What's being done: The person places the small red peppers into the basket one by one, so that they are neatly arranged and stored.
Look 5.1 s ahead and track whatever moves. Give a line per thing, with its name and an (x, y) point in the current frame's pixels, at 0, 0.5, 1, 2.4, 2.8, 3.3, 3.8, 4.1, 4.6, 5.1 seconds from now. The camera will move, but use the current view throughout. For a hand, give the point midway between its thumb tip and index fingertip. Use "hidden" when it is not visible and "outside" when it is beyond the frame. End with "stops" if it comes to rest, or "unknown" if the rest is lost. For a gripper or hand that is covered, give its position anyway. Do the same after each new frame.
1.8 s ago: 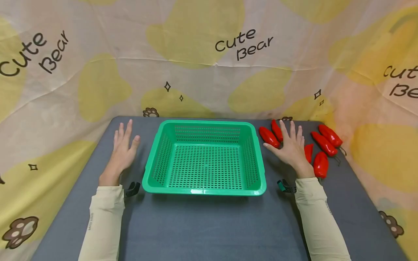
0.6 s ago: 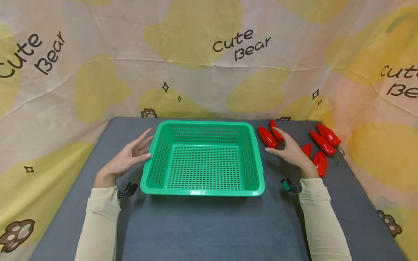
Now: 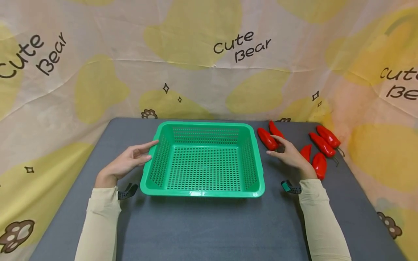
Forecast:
small red pepper: (267, 138) (267, 139) (268, 139) (279, 136) (282, 140) (278, 138) (285, 132) (283, 127) (267, 120) (239, 117)
right hand: (267, 143) (269, 144) (271, 144) (288, 131) (289, 130) (280, 133) (287, 126) (284, 122) (268, 114) (238, 110)

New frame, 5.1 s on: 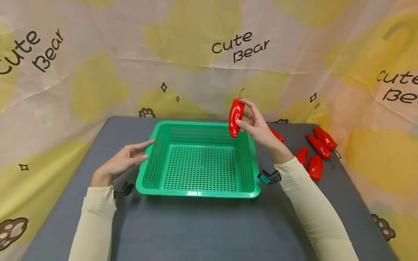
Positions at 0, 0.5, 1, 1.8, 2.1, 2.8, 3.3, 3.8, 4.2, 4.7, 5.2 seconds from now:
small red pepper: (236, 117) (200, 129) (186, 140) (174, 159) (173, 164) (167, 167) (171, 164) stops
right hand: (236, 111) (197, 123) (181, 134) (170, 154) (168, 158) (162, 159) (167, 156) (170, 151) (172, 144) (185, 135) (207, 123)

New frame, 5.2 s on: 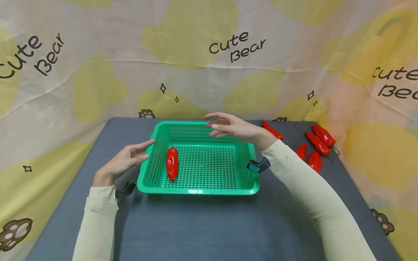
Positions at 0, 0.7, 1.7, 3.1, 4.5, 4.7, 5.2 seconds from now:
small red pepper: (273, 131) (273, 131) (273, 131) (275, 143) (271, 132) (269, 127) (255, 121)
right hand: (206, 122) (245, 111) (272, 117) (271, 138) (268, 126) (267, 121) (254, 114)

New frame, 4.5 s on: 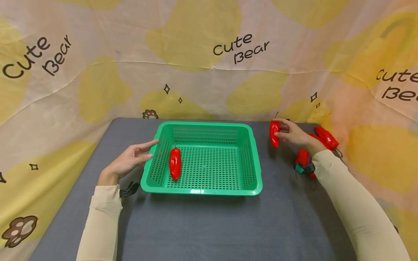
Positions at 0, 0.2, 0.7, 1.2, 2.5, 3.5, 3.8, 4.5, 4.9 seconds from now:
small red pepper: (274, 133) (272, 128) (259, 122) (242, 122) (217, 129) (202, 140) (197, 144) (190, 153) (188, 160)
right hand: (271, 127) (270, 122) (257, 116) (239, 115) (213, 123) (198, 134) (193, 138) (185, 148) (182, 155)

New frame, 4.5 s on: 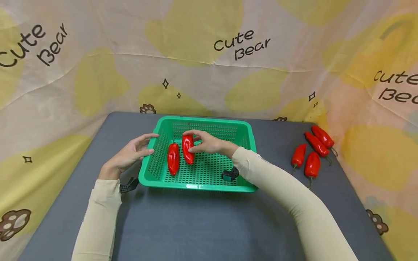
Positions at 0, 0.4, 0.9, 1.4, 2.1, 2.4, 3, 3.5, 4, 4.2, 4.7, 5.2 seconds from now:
small red pepper: (188, 149) (186, 156) (183, 161) stops
right hand: (183, 143) (180, 151) (178, 155) (177, 155) (178, 155) (180, 154) (179, 155) (183, 149) (191, 142) (197, 139) (218, 135) (245, 131)

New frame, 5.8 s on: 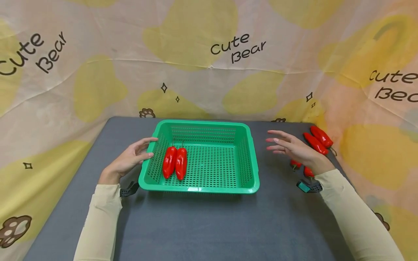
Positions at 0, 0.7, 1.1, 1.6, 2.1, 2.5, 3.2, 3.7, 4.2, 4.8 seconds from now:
small red pepper: (296, 162) (296, 162) (297, 156) (292, 154) (293, 153) (287, 150) (284, 150) (283, 151) (284, 149) (275, 136)
right hand: (269, 136) (297, 139) (301, 145) (294, 143) (295, 147) (290, 147) (279, 150) (277, 150) (280, 145) (272, 131)

